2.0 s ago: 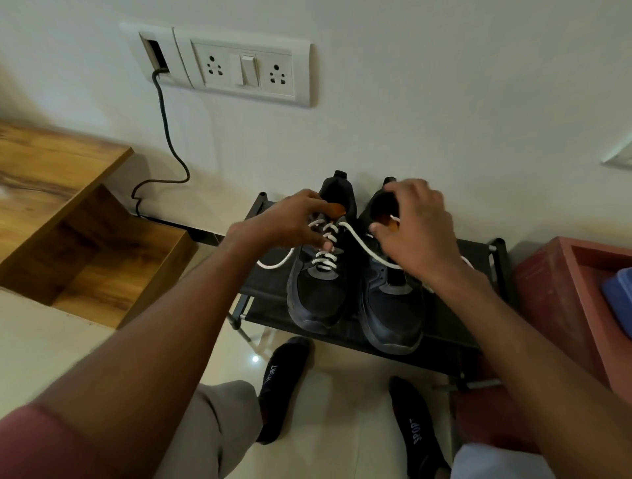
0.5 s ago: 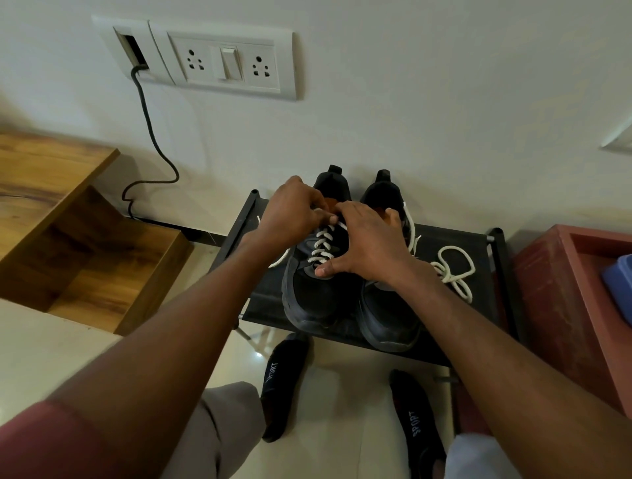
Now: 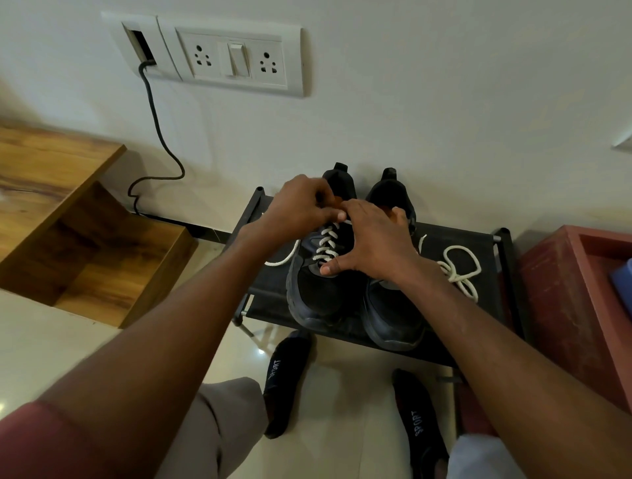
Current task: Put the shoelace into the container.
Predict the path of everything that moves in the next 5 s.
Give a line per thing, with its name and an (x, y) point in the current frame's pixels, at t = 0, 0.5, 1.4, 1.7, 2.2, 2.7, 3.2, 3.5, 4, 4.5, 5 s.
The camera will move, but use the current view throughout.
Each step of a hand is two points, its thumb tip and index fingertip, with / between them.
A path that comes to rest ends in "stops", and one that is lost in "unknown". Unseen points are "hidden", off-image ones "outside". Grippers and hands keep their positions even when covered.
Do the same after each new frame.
left hand: (340, 217)/(328, 206) (298, 172)/(302, 173) (281, 197)/(278, 196) (328, 256)/(325, 198) (328, 259)/(320, 206) (328, 259)/(319, 205) (329, 260)/(319, 206) (329, 261)/(319, 205) (326, 258)/(320, 205) (333, 240)/(335, 216) (328, 238)/(323, 232)
right hand: (319, 265)/(340, 201) (319, 266)/(340, 204) (318, 259)/(335, 208) (325, 218)/(322, 210) (331, 217)/(328, 212) (334, 221)/(329, 210) (336, 214)/(329, 181) (332, 217)/(324, 213) (412, 155)/(399, 149) (358, 225)/(355, 190) (321, 270)/(340, 206)

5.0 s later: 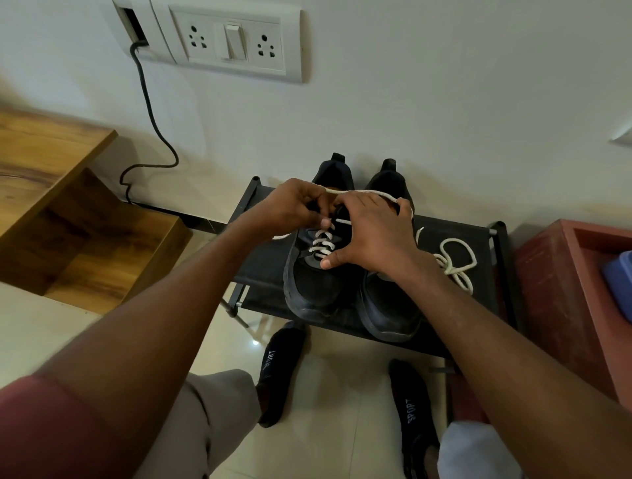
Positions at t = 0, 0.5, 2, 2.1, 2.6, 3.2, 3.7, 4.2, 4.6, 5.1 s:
left hand: (325, 228)/(320, 222) (338, 228)/(324, 223) (320, 179)/(317, 193) (312, 171)/(310, 187) (317, 158)/(308, 170) (330, 185)/(314, 185) (331, 200)/(319, 197) (307, 163)/(292, 172) (267, 181)/(261, 175) (330, 270)/(324, 201)
right hand: (318, 261)/(337, 196) (319, 260)/(337, 196) (319, 263)/(338, 199) (319, 263)/(338, 199) (318, 264)/(337, 201) (318, 264)/(338, 204) (319, 264)/(337, 202) (320, 265)/(341, 208) (314, 235)/(327, 204) (332, 215)/(327, 215)

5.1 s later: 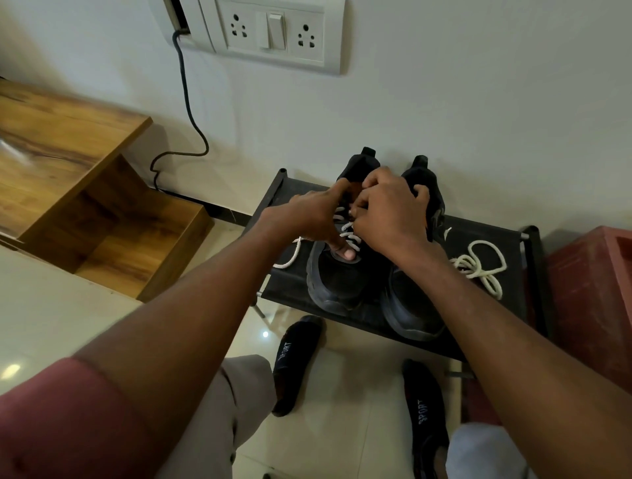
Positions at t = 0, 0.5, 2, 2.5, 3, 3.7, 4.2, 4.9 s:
white shoelace: (348, 231) (347, 231) (352, 233) (352, 226) (364, 221) (352, 241) stops
left hand: (356, 264)/(353, 195) (351, 260)/(347, 194) (359, 265)/(350, 191) (357, 264)/(350, 191) (353, 261)/(348, 190) (355, 244)/(351, 228) (365, 230)/(353, 229) (368, 221)/(351, 211)
right hand: (361, 209)/(356, 209) (349, 214)/(350, 210) (351, 205)/(351, 204) (355, 196)/(361, 185) (471, 93)/(464, 94) (345, 266)/(362, 196) (344, 267)/(367, 199) (344, 269)/(367, 199)

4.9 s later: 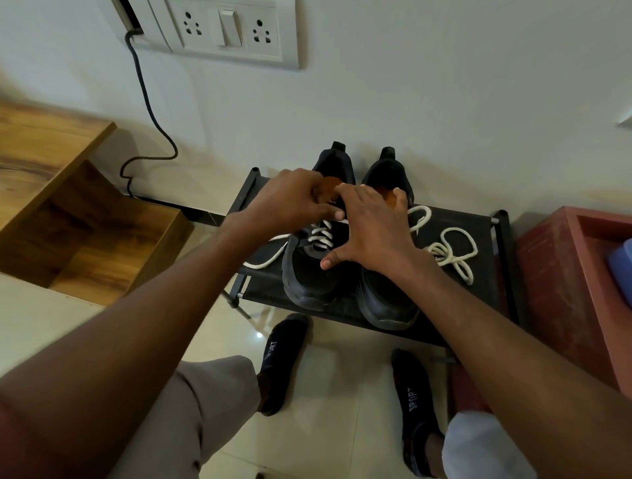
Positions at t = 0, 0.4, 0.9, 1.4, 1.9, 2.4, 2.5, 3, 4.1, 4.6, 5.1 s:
left hand: (338, 215)/(320, 206) (322, 204)/(316, 207) (319, 214)/(312, 208) (333, 189)/(316, 192) (319, 132)/(308, 146) (327, 193)/(316, 190) (332, 164)/(318, 163) (320, 212)/(310, 208) (306, 196)/(305, 198) (301, 199)/(301, 209) (316, 187)/(306, 198)
right hand: (316, 264)/(336, 193) (317, 264)/(336, 192) (319, 263)/(335, 190) (320, 264)/(336, 192) (319, 264)/(333, 196) (319, 265)/(333, 193) (319, 266)/(332, 196) (319, 266)/(332, 191) (314, 264)/(331, 200) (314, 267)/(329, 208) (335, 222)/(328, 205)

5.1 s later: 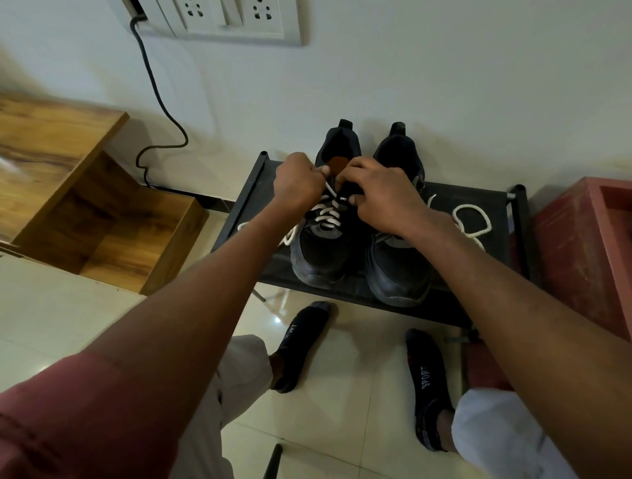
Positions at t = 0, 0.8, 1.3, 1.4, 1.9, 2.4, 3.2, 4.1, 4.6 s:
left hand: (322, 167)/(313, 179) (314, 185)/(305, 189) (304, 211)/(312, 167) (319, 231)/(336, 156) (328, 242)/(326, 169) (331, 245)/(325, 163) (333, 246)/(329, 158) stops
right hand: (342, 202)/(335, 185) (359, 201)/(343, 195) (327, 199)/(338, 189) (330, 198)/(336, 184) (340, 193)/(339, 187) (352, 188)/(348, 183) (336, 195)/(335, 184) (338, 175)/(338, 175) (342, 189)/(339, 163)

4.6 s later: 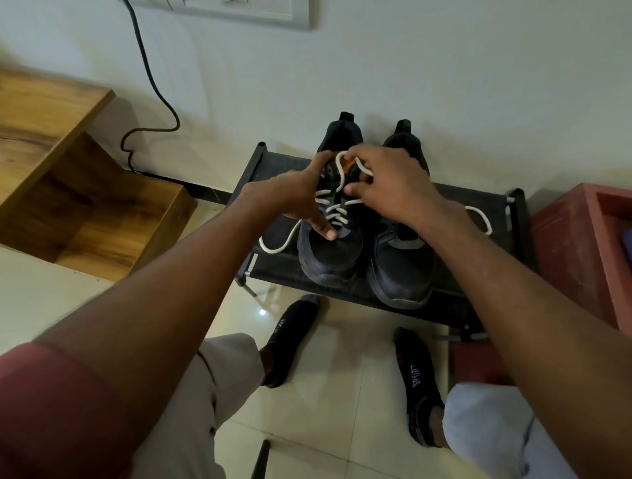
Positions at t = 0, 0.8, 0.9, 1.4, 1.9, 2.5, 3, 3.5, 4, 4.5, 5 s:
left hand: (334, 242)/(333, 155) (333, 240)/(332, 155) (334, 241)/(332, 155) (329, 238)/(338, 157) (344, 215)/(337, 201) (331, 193)/(322, 196) (326, 174)/(326, 179) (332, 203)/(336, 201) (302, 146)/(315, 151) (340, 183)/(330, 180) (333, 196)/(329, 182)
right hand: (346, 184)/(344, 157) (337, 187)/(337, 181) (342, 174)/(344, 175) (377, 172)/(376, 170) (360, 220)/(361, 172) (333, 249)/(353, 172) stops

